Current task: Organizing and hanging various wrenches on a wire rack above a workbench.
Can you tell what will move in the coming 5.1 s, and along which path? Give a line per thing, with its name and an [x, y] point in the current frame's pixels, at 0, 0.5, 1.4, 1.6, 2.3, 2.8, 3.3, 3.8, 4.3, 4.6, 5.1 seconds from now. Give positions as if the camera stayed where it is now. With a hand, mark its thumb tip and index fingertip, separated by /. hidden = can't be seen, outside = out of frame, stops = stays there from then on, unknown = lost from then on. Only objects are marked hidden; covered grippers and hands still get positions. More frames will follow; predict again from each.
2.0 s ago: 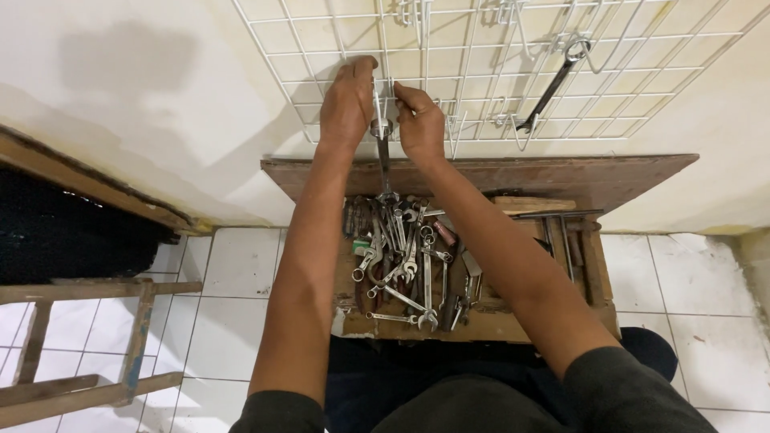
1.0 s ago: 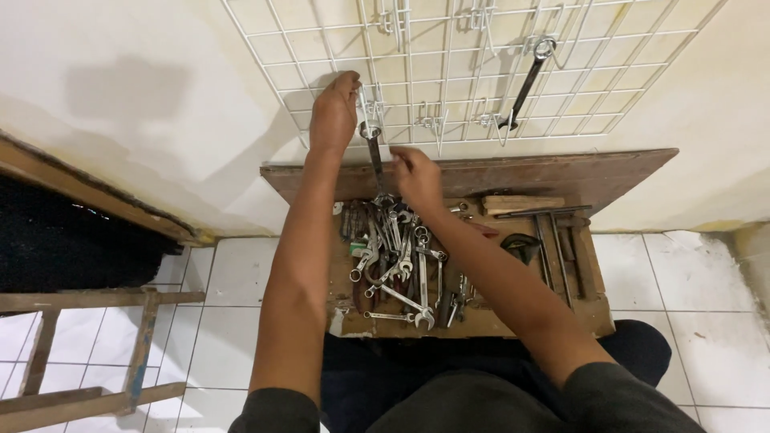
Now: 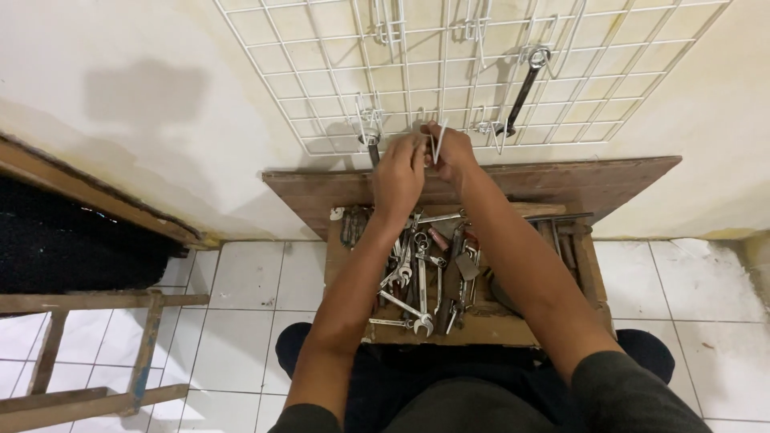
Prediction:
white wire hook: [437, 140] [443, 141] [432, 110] stops
white wire hook: [492, 129] [492, 129] [492, 129] [492, 129] [492, 129] [492, 129] [492, 129] [500, 129] [501, 130] [500, 130] [508, 100]
left hand: [422, 143]/[416, 137] [410, 136]/[410, 124] [417, 126]/[417, 98] [418, 128]/[416, 98] [417, 128]/[415, 95] [418, 122]/[415, 91] [418, 133]/[409, 114] [461, 150]/[461, 134] [468, 131]/[469, 107] stops
right hand: [433, 121]/[426, 130] [431, 112]/[422, 120] [427, 98]/[423, 110] [428, 100]/[421, 110] [438, 102]/[436, 112] [432, 101]/[433, 107] [467, 167]/[473, 166] [489, 141]/[499, 125] [489, 131]/[491, 117] [491, 125]/[492, 108] [490, 103]/[493, 89]

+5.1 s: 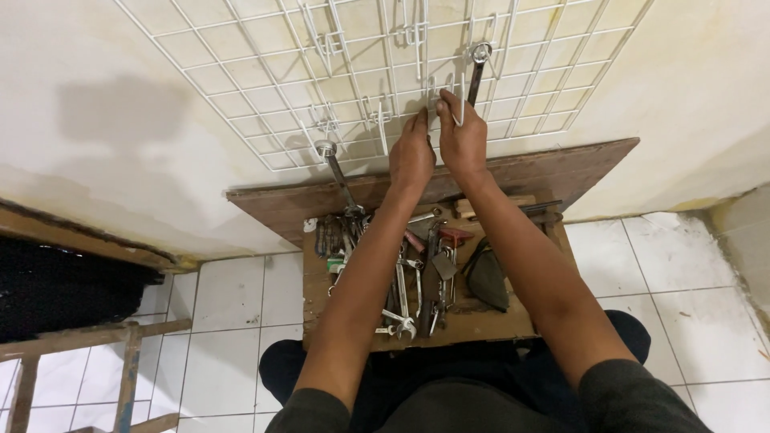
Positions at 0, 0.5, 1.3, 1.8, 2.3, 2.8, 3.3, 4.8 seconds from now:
white wire hook: [454, 99] [443, 94] [446, 107] [441, 120] stops
dark combination wrench: [474, 89] [474, 89] [474, 89] [474, 89] [474, 89] [474, 89] [474, 89] [457, 96]
left hand: [424, 136]/[424, 106] [422, 137]/[424, 103] [423, 138]/[424, 105] [433, 161]/[426, 138] [437, 237]/[435, 228] [418, 226]/[416, 217] [419, 240]/[415, 234] outside
right hand: [440, 102]/[441, 89] [437, 104]/[437, 96] [442, 121]/[443, 96] [451, 156]/[453, 139] [468, 228]/[469, 218] [442, 133]/[453, 124] [444, 116]/[450, 122] [469, 51]/[467, 40]

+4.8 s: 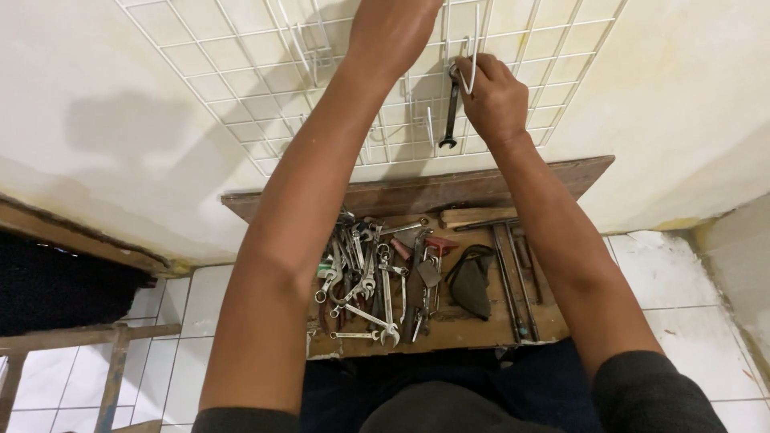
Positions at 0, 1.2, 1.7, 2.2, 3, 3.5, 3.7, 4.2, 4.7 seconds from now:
white wire hook: [469, 60] [491, 37] [488, 37] [481, 44] [468, 40] stops
dark combination wrench: [451, 111] [466, 90] [468, 90] [456, 96] [454, 89] stops
left hand: [430, 1]/[430, 1] [429, 20]/[432, 16] unknown
right hand: [462, 69]/[460, 59] [475, 34]/[473, 25] [475, 31]/[471, 29] [470, 41]/[468, 34] [509, 122]/[509, 107] [478, 287]/[482, 270] [465, 308]/[465, 292] [472, 300]/[473, 289] [469, 308]/[473, 291]

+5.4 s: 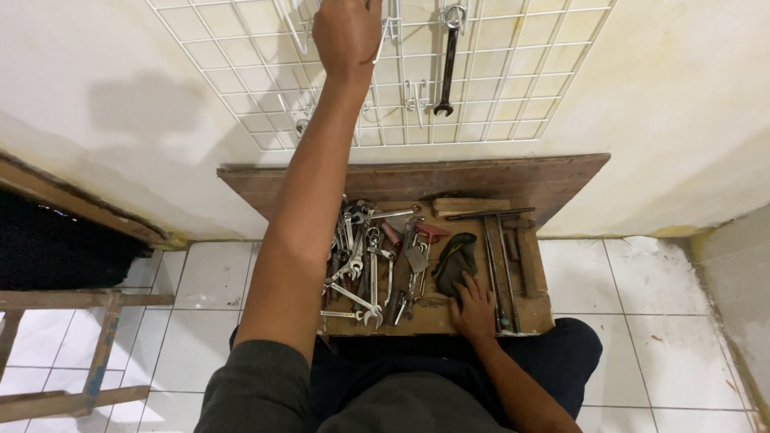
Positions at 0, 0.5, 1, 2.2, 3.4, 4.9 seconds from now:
white wire hook: [460, 13] [460, 13] [460, 13] [460, 13] [471, 14] [475, 17]
dark combination wrench: [448, 66] [448, 66] [448, 66] [448, 66] [451, 74] [457, 80]
left hand: outside/[361, 4] outside outside outside [377, 5]/[374, 4] [380, 9]/[376, 7]
right hand: [452, 301]/[458, 282] [454, 299]/[455, 283] [455, 300]/[455, 285] [457, 302]/[459, 283] [459, 26]/[468, 18] [467, 4]/[477, 6]

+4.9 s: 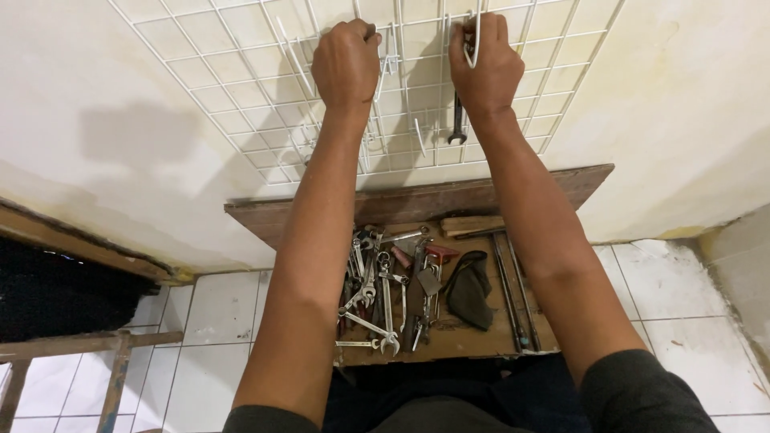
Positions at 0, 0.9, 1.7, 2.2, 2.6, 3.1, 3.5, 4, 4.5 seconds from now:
white wire hook: [472, 41] [471, 43] [481, 43] [478, 39] [478, 39] [496, 43] [496, 46] [499, 45] [502, 40]
dark combination wrench: [458, 103] [456, 101] [463, 97] [476, 94] stops
left hand: [373, 35]/[369, 34] [375, 36]/[370, 35] [374, 36]/[369, 34] [365, 62]/[364, 56] [345, 118]/[344, 114] [312, 49]/[278, 38] [313, 45]/[292, 44] [302, 47]/[294, 50] [304, 56]/[289, 38]
right hand: [460, 25]/[471, 26] [453, 35]/[470, 34] [458, 44]/[483, 33] [474, 82]/[485, 58] [483, 76]/[489, 66] [487, 66]/[504, 27] [487, 62]/[502, 20] [489, 64]/[505, 21] [486, 73]/[508, 26]

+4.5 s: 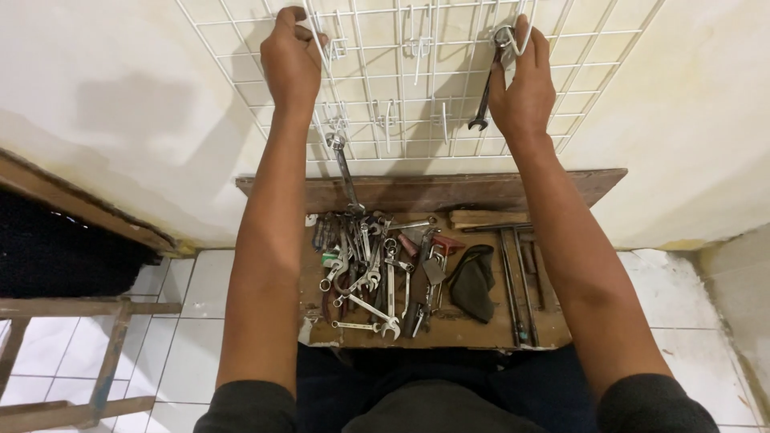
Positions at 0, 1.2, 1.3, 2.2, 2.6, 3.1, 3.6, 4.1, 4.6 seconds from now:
left hand: [317, 34]/[303, 13] [414, 317]/[408, 313] [416, 326]/[410, 321] [410, 334]/[406, 327] [409, 333]/[404, 325] [393, 308]/[387, 305] [411, 310]/[404, 306] [416, 321]/[403, 309] [413, 318]/[400, 309]
right hand: [498, 63]/[524, 15] [461, 321]/[459, 302] [461, 317]/[460, 302] [464, 316]/[460, 302] [463, 316]/[461, 304] [466, 319]/[460, 308] [472, 312]/[469, 303] [465, 291]/[462, 282] [485, 285]/[492, 279]

